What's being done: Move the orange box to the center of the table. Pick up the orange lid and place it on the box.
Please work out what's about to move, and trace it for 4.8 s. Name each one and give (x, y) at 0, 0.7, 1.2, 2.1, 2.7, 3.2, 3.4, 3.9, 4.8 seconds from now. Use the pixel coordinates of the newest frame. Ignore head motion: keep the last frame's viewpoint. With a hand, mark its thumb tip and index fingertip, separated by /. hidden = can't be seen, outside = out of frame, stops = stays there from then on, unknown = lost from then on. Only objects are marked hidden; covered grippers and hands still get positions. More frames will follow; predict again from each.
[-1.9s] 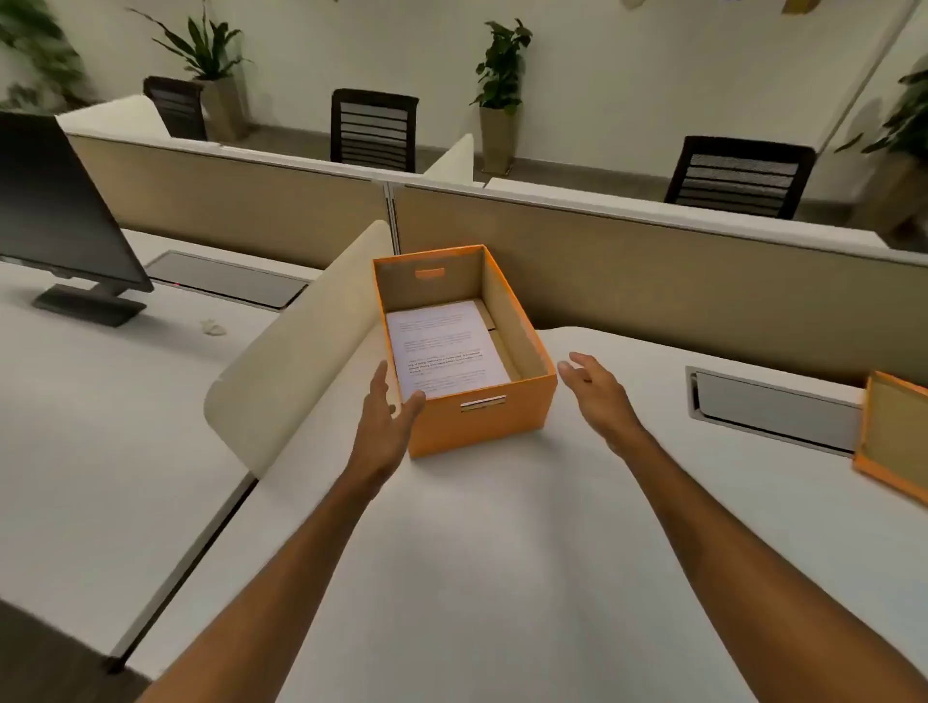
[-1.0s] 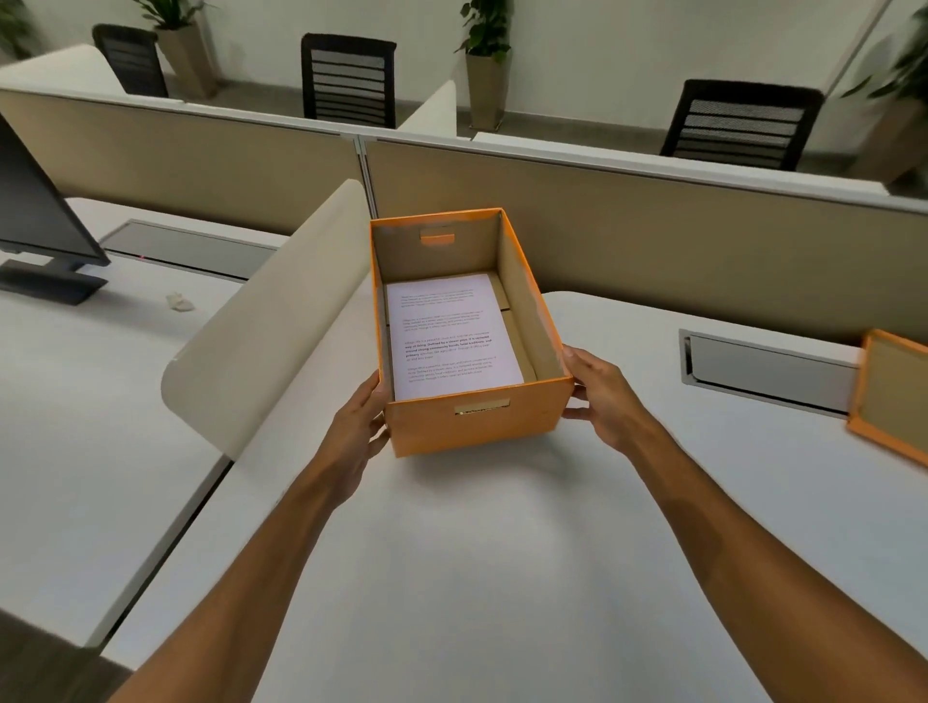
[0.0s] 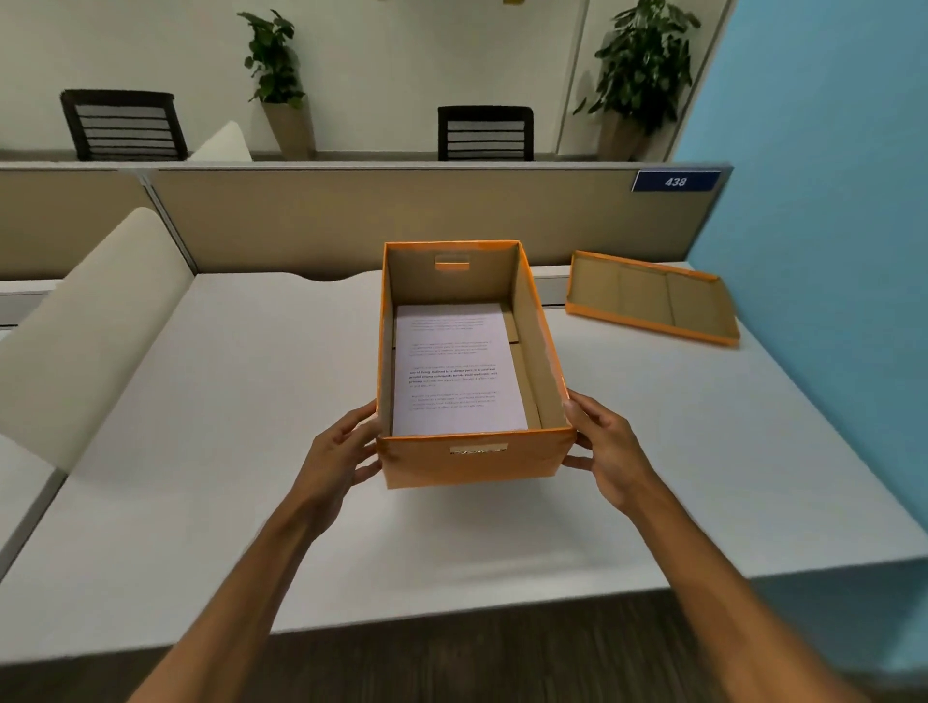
orange cardboard box: (470, 365) (494, 412) (381, 439) stops
orange box lid: (651, 299) (651, 299) (651, 299) (651, 299) (651, 299) (653, 292) (649, 294) (652, 279) (697, 276)
left hand: (380, 416)/(384, 400) (473, 479)/(466, 463) (477, 489)/(451, 469) (739, 386)/(715, 363) (676, 318)/(646, 306) (607, 294)/(576, 287) (597, 292)/(569, 291) (611, 281)/(587, 264) (705, 256)/(659, 224)
right hand: (567, 401)/(559, 388) (647, 458)/(632, 442) (654, 466)/(640, 457) (818, 416)/(806, 404) (769, 350)/(763, 340) (732, 326)/(749, 318) (726, 327)/(732, 330) (734, 325)/(737, 312) (773, 351)/(779, 335)

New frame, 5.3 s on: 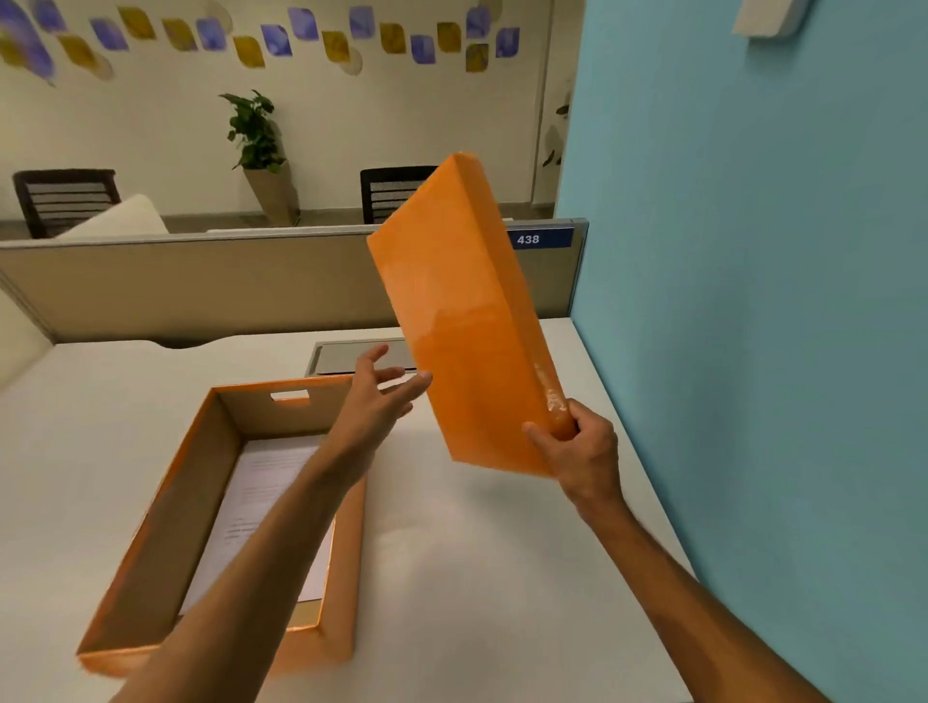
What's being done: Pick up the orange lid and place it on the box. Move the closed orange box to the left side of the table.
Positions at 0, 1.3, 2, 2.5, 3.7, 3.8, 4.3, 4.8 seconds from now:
orange box lid: (468, 319) (199, 487) (222, 507) (225, 508) (263, 506) (265, 507) (267, 506) (239, 501)
left hand: (432, 369)/(391, 340) (92, 545)/(96, 526) (122, 557)/(126, 550) (128, 565)/(121, 541) (187, 401)/(191, 428) (188, 403)/(196, 430) (184, 407)/(187, 421) (150, 488)/(155, 468)
right hand: (526, 417)/(542, 415) (290, 518)/(325, 494) (310, 532)/(333, 515) (309, 538)/(344, 515) (343, 385)/(348, 392) (344, 386)/(350, 393) (338, 386)/(359, 392) (313, 471)/(344, 449)

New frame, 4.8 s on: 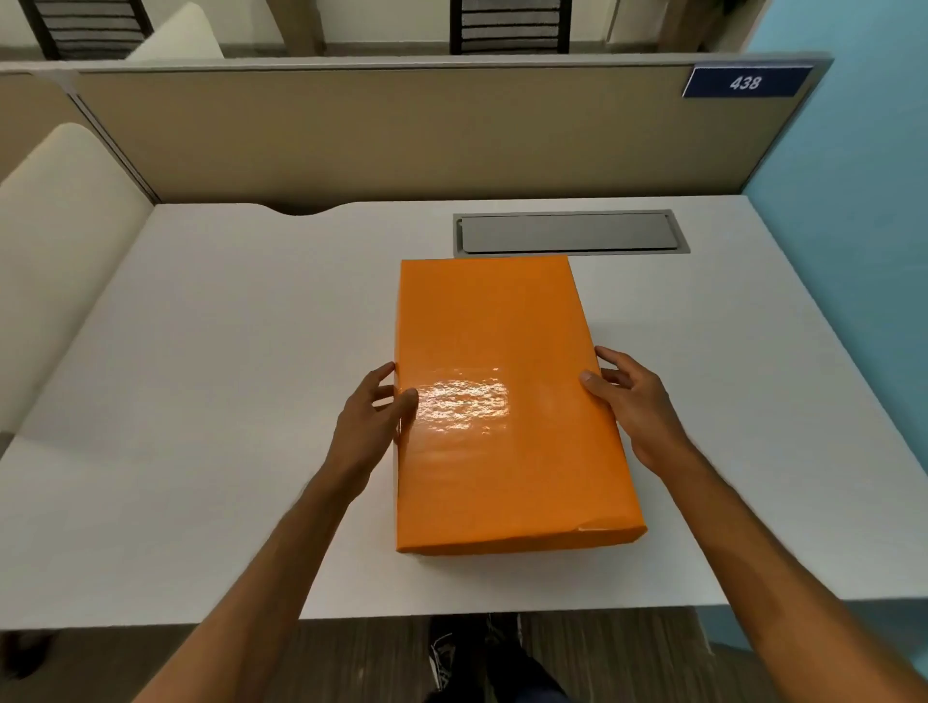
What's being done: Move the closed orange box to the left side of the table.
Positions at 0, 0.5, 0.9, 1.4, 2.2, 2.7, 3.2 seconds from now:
orange cardboard box: (508, 554) (508, 551) (498, 546) (361, 467) (139, 326) (128, 309) (127, 310)
orange box lid: (505, 399) (505, 401) (479, 392) (340, 316) (142, 218) (133, 208) (125, 203)
left hand: (415, 382)/(394, 358) (414, 412)/(397, 388) (391, 407)/(369, 383) (264, 339)/(235, 307) (78, 234)/(73, 214) (74, 223)/(73, 209) (69, 211)/(47, 185)
right hand: (584, 371)/(596, 346) (592, 414)/(601, 381) (570, 399)/(577, 366) (430, 315)/(447, 286) (202, 223)/(242, 207) (191, 217)/(229, 204) (199, 209)/(233, 198)

